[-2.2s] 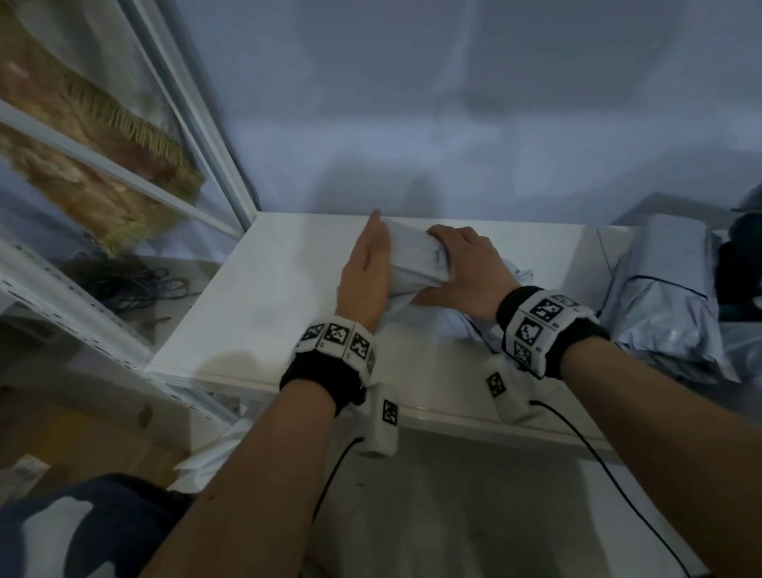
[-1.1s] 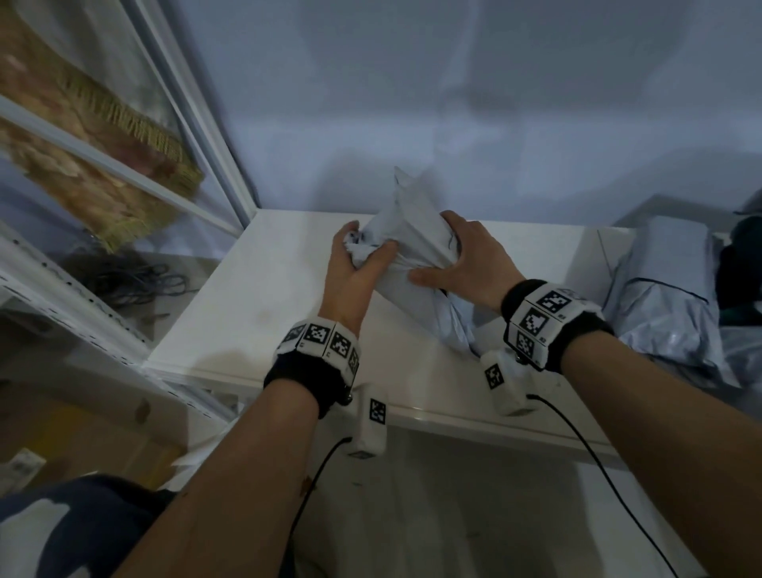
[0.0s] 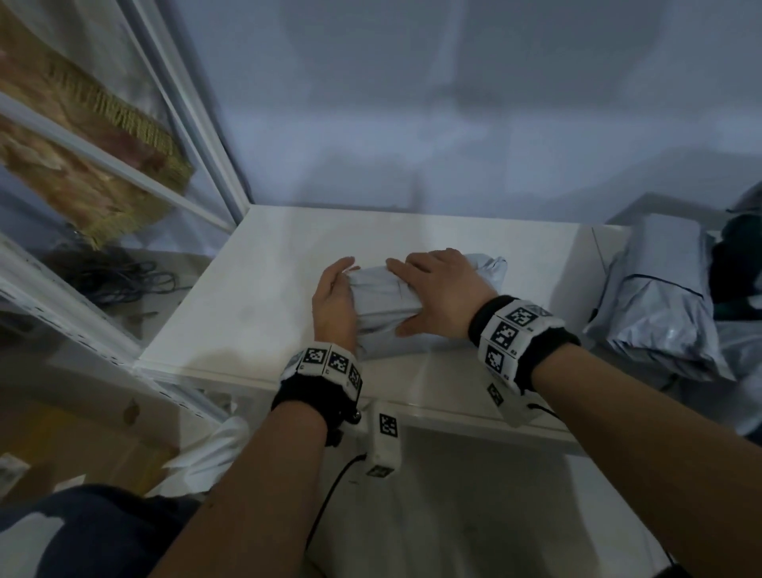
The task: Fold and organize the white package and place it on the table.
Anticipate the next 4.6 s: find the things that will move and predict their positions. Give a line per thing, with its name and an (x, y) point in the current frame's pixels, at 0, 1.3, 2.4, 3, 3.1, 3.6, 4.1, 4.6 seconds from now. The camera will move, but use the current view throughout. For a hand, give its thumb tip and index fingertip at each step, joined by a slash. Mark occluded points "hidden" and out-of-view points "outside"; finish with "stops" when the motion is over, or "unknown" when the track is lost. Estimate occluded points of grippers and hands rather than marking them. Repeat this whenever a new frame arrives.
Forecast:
folded white mailer package: (399, 304) (433, 296) (533, 320) (618, 270) (650, 265) outside outside outside
left hand: (348, 275)/(364, 263) (429, 284)/(423, 270) (540, 314)/(520, 292) (647, 256)/(602, 229) (680, 251)/(628, 227) outside outside outside
right hand: (390, 333)/(393, 268) (441, 273)/(447, 268) (535, 307)/(550, 303) (629, 251)/(633, 243) (664, 245)/(665, 239) outside outside outside

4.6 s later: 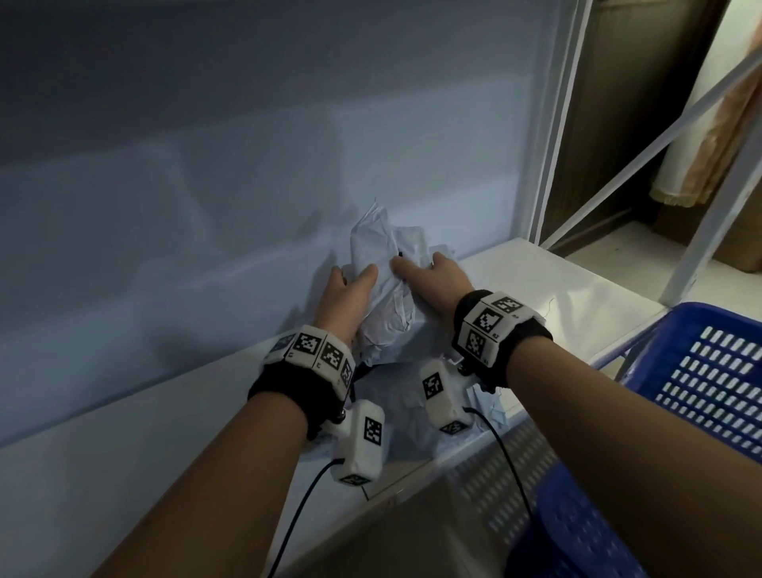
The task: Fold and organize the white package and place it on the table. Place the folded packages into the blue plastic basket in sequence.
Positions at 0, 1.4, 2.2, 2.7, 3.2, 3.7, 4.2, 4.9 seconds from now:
folded white mailer package: (388, 286) (365, 265) (367, 261) (373, 270) stops
blue plastic basket: (679, 435) (679, 435) (679, 435) (679, 435) (679, 435) (679, 435) (679, 435) outside
left hand: (379, 261)/(354, 265) (374, 295)/(365, 274) (363, 270)/(341, 264) (340, 278)/(340, 270) (360, 344)/(364, 336) (494, 336)/(485, 326) (605, 418)/(588, 419) (580, 468)/(601, 443)
right hand: (395, 259)/(412, 270) (378, 270)/(393, 272) (397, 252)/(410, 253) (442, 289)/(455, 295) (521, 336)/(552, 323) (556, 357)/(582, 335) (633, 451)/(658, 440) outside

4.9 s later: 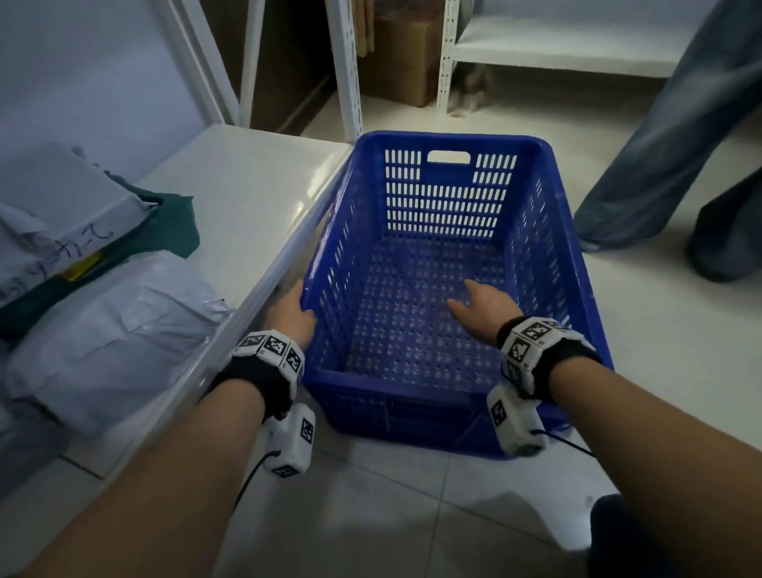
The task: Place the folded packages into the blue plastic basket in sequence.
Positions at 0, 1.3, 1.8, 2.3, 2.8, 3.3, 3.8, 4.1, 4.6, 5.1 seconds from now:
folded white mailer package: (14, 238) (14, 238) (14, 238) (14, 238) (14, 238) (14, 238) (14, 238) (14, 238) outside (55, 173)
blue plastic basket: (441, 292) (402, 362) (405, 368) (402, 379) (389, 396) (383, 377) stops
left hand: (310, 307)/(321, 278) (233, 383)/(231, 340) (219, 400)/(233, 360) (204, 420)/(217, 381) (192, 375)/(191, 342) outside/(8, 289) outside outside outside outside
right hand: (450, 297)/(470, 277) (494, 370)/(517, 350) (477, 393)/(509, 372) (469, 415)/(504, 387) (349, 373)/(383, 334) (156, 331)/(176, 267) (60, 251)/(72, 181) outside/(27, 154) outside outside/(34, 180)

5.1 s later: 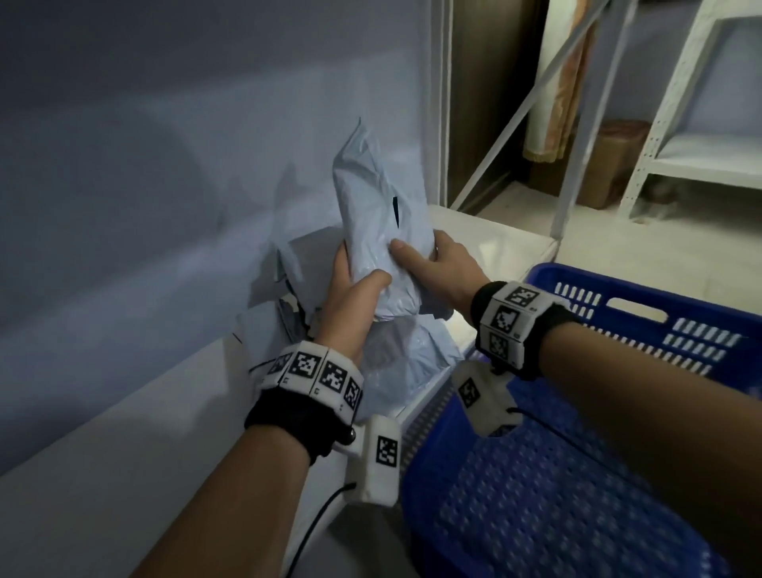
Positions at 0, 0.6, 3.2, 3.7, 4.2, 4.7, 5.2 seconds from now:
folded white mailer package: (383, 232) (571, 275) (489, 501) (497, 489) (496, 475) stops
plump rounded white package: (405, 358) (405, 358) (405, 358) (405, 358) (405, 358) (405, 358) (390, 351)
left hand: (393, 276)/(368, 235) (578, 297)/(545, 287) (477, 492)/(470, 498) (491, 485)/(497, 490) (518, 371)/(522, 397) (361, 338)/(363, 348) (342, 343)/(338, 352)
right hand: (389, 238)/(413, 241) (583, 301)/(590, 285) (474, 524)/(483, 540) (499, 494)/(515, 507) (499, 364)/(512, 396) (425, 328)/(446, 350) (420, 309)/(434, 307)

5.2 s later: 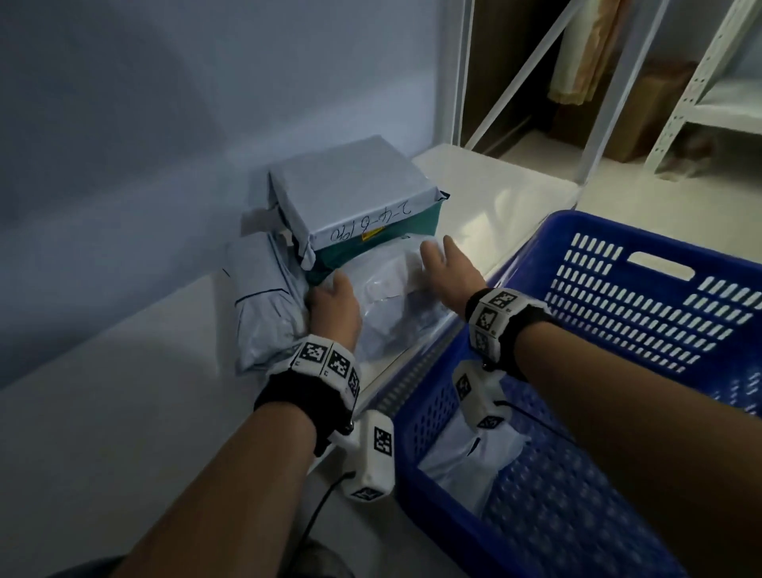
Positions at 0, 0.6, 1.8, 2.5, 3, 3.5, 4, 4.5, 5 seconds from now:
plump rounded white package: (387, 292) (412, 291) (566, 456) (569, 510) (529, 502) (540, 497) (542, 521) stops
left hand: (335, 280)/(330, 292) (353, 271)/(351, 285) (530, 438)/(527, 441) (542, 484)/(534, 505) (523, 465)/(500, 486) (524, 439)/(530, 470) (505, 340)/(514, 367) (371, 280)/(370, 301) (194, 301)/(223, 320)
right hand: (423, 247)/(438, 248) (461, 229)/(461, 248) (594, 413)/(617, 433) (569, 441)/(594, 448) (517, 443)/(545, 445) (521, 446)/(534, 460) (541, 340)/(546, 362) (421, 277)/(431, 301) (311, 302)/(328, 306)

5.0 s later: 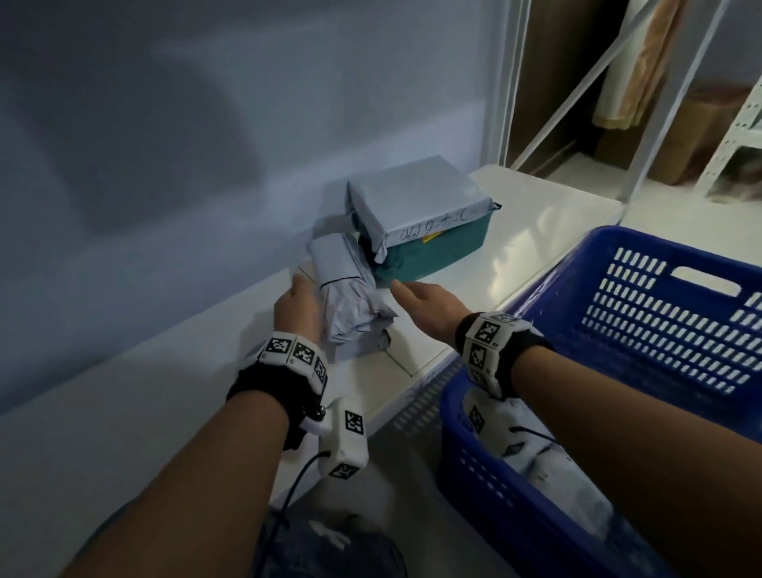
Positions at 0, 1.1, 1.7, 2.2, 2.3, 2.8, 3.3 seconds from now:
narrow white package with black stripe: (349, 288) (366, 290) (413, 277) (495, 289) (501, 290) (491, 293) (511, 305)
flat gray parcel with handwriting: (419, 199) (419, 199) (419, 199) (461, 202) (469, 202) (533, 219) (533, 219)
left hand: (297, 278)/(313, 298) (360, 293)/(361, 303) (409, 279)/(404, 281) (497, 285)/(481, 289) (497, 287)/(487, 291) (483, 293)/(487, 292) (503, 307)/(510, 297)
right hand: (390, 283)/(397, 291) (381, 298)/(384, 310) (435, 286)/(427, 291) (520, 282)/(514, 297) (524, 286)/(518, 299) (507, 296)/(503, 296) (537, 292)/(530, 307)

